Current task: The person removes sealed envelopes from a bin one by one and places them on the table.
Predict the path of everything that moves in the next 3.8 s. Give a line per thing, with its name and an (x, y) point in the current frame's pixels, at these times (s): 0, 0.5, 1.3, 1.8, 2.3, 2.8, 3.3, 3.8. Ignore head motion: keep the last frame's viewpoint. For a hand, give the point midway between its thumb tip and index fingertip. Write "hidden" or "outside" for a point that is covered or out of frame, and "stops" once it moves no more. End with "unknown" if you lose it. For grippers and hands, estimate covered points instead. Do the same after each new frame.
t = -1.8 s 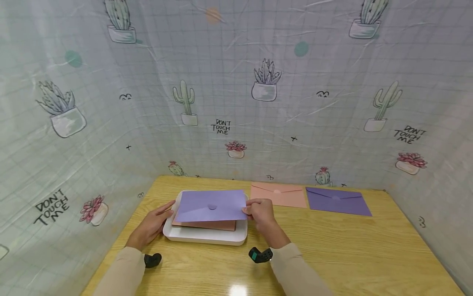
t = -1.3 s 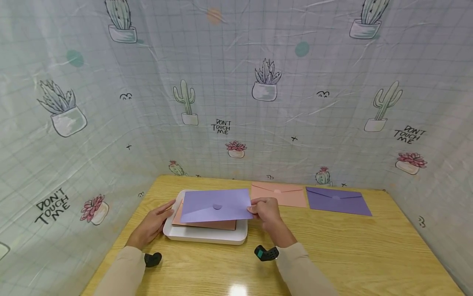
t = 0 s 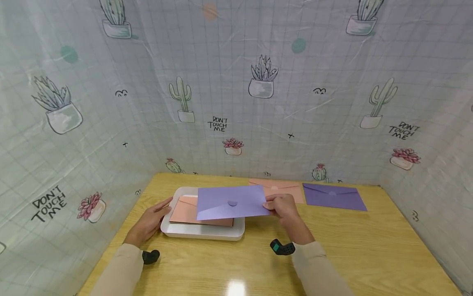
purple envelope: (232, 202) (239, 202) (251, 203) (259, 202) (268, 202) (278, 202) (287, 203) (296, 204)
right hand: (263, 203) (269, 204) (281, 206) (289, 206) (297, 206) (308, 207) (315, 209) (324, 210)

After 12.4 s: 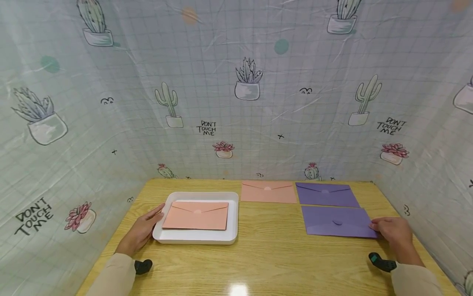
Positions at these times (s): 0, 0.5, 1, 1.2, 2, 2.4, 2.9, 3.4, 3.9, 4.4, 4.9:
right hand: (373, 224) (373, 224) (375, 223) (373, 221) (360, 214) (346, 212) (331, 212) (320, 213) (309, 215) (297, 215) (288, 215)

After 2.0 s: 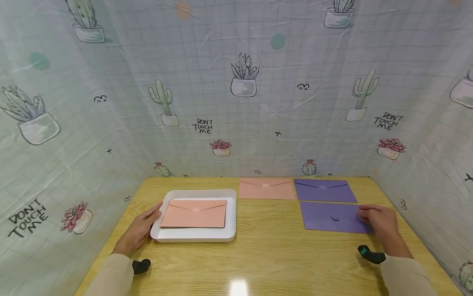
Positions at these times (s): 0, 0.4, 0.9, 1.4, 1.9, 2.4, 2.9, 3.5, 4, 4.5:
right hand: (357, 210) (343, 208) (329, 208) (318, 209) (306, 212) (295, 212) (286, 212) (271, 212) (260, 213) (251, 215)

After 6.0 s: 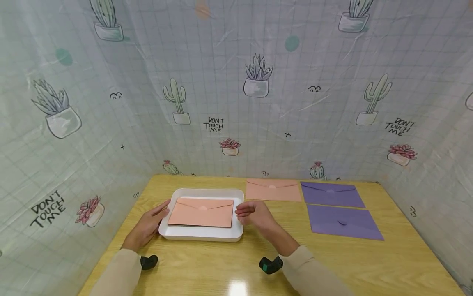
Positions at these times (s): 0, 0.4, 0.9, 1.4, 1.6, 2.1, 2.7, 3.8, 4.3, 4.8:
pink envelope: (202, 212) (202, 212) (202, 212) (201, 212) (201, 212) (201, 208) (205, 208) (222, 204) (231, 203) (238, 203)
right hand: (237, 216) (231, 214) (227, 204) (228, 200) (229, 201) (227, 206) (230, 208) (252, 207) (261, 207) (269, 206)

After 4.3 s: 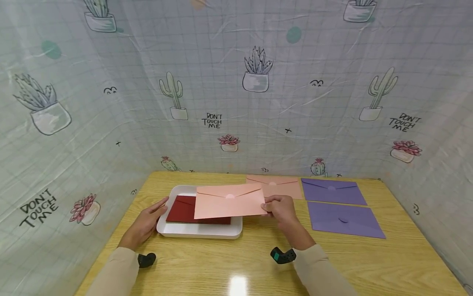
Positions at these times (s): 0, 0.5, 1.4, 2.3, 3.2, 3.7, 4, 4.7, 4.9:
pink envelope: (230, 201) (237, 200) (251, 199) (261, 199) (270, 200) (276, 202) (278, 204) stops
right hand: (261, 205) (269, 204) (282, 205) (292, 206) (301, 207) (306, 210) (308, 211) (309, 214) (309, 215)

